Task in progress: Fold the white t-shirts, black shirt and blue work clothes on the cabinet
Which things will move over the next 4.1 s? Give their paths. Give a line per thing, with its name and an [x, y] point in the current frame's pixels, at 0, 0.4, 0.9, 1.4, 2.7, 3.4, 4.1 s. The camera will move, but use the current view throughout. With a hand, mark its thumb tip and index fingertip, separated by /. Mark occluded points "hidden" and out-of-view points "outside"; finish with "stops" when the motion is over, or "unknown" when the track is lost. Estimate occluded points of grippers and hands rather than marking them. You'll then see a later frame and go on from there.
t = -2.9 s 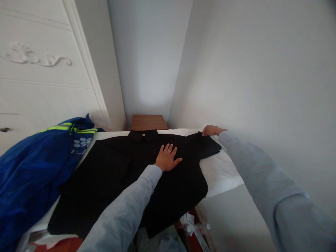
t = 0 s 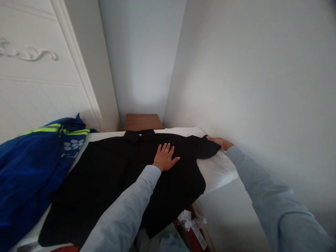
black collared shirt: [136, 175] [135, 176] [136, 175] [133, 177] [134, 176] [134, 178] [142, 182]

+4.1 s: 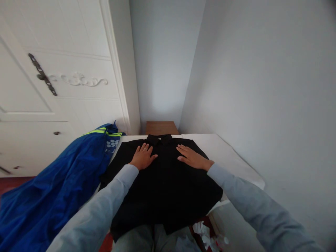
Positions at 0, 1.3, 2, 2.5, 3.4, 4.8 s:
left hand: [157, 155]/[153, 147] [149, 146]/[145, 141] [148, 145]/[142, 140] [147, 144]/[141, 140] [147, 140]/[141, 136] [156, 150]/[156, 146]
right hand: [178, 158]/[175, 148] [153, 136]/[149, 136] [154, 133]/[152, 135] [169, 136]/[170, 133] [172, 135]/[173, 133] [154, 194]/[152, 174]

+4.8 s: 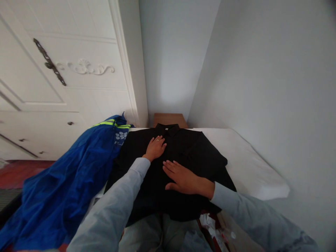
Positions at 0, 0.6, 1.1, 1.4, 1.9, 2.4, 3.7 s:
left hand: [165, 144]/[165, 139] [165, 143]/[166, 140] [173, 145]/[166, 139] [174, 148]/[166, 139] [175, 150]/[169, 140] [176, 151]/[168, 140] [132, 211]/[122, 204]
right hand: [164, 190]/[161, 169] [171, 197]/[170, 194] [174, 189]/[171, 189] [183, 136]/[179, 136] [180, 128]/[179, 131] [180, 130]/[179, 130] [214, 211]/[218, 200]

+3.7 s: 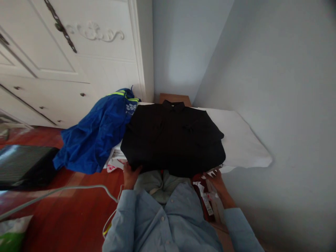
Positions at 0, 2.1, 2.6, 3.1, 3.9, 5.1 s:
black collared shirt: [172, 139] [172, 158] [171, 157] [178, 125] [173, 127] [174, 132]
right hand: [204, 172]/[209, 166] [274, 200]/[262, 197] [269, 166]/[268, 162] [205, 108]/[208, 109] unknown

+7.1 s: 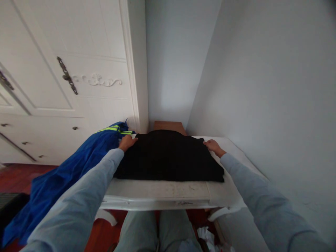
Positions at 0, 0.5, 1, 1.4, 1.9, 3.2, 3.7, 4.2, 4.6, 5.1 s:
left hand: [138, 139]/[134, 141] [132, 139]/[132, 138] [130, 141]/[129, 139] [133, 144]/[129, 139] [140, 155]/[135, 149] [165, 197]/[168, 176] [166, 196]/[165, 175] [107, 197]/[113, 185] [140, 176]/[147, 173] [145, 177]/[147, 173]
right hand: [202, 141]/[204, 145] [201, 142]/[201, 143] [200, 143]/[202, 143] [209, 155]/[210, 154] [209, 166]/[210, 162] [164, 144]/[165, 137] [165, 145]/[167, 138] [174, 191]/[170, 184] [180, 189]/[175, 186] [175, 191]/[173, 181]

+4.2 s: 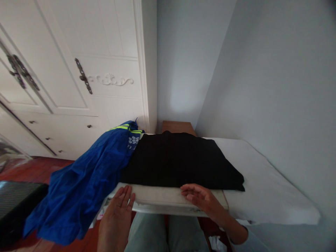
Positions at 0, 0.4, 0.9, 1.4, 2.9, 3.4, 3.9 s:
black collared shirt: [178, 162] [178, 162] [181, 162] [180, 161] [180, 162] [181, 161] [205, 155]
left hand: [117, 197]/[123, 184] [150, 177]/[156, 175] [155, 179]/[157, 174] [154, 180]/[157, 177] [127, 167]/[128, 163] [136, 161]/[132, 157] [157, 151]/[154, 145]
right hand: [187, 196]/[181, 188] [193, 195]/[187, 191] [188, 196]/[185, 185] [189, 196]/[186, 186] [207, 136]/[208, 138] [205, 137]/[205, 138] unknown

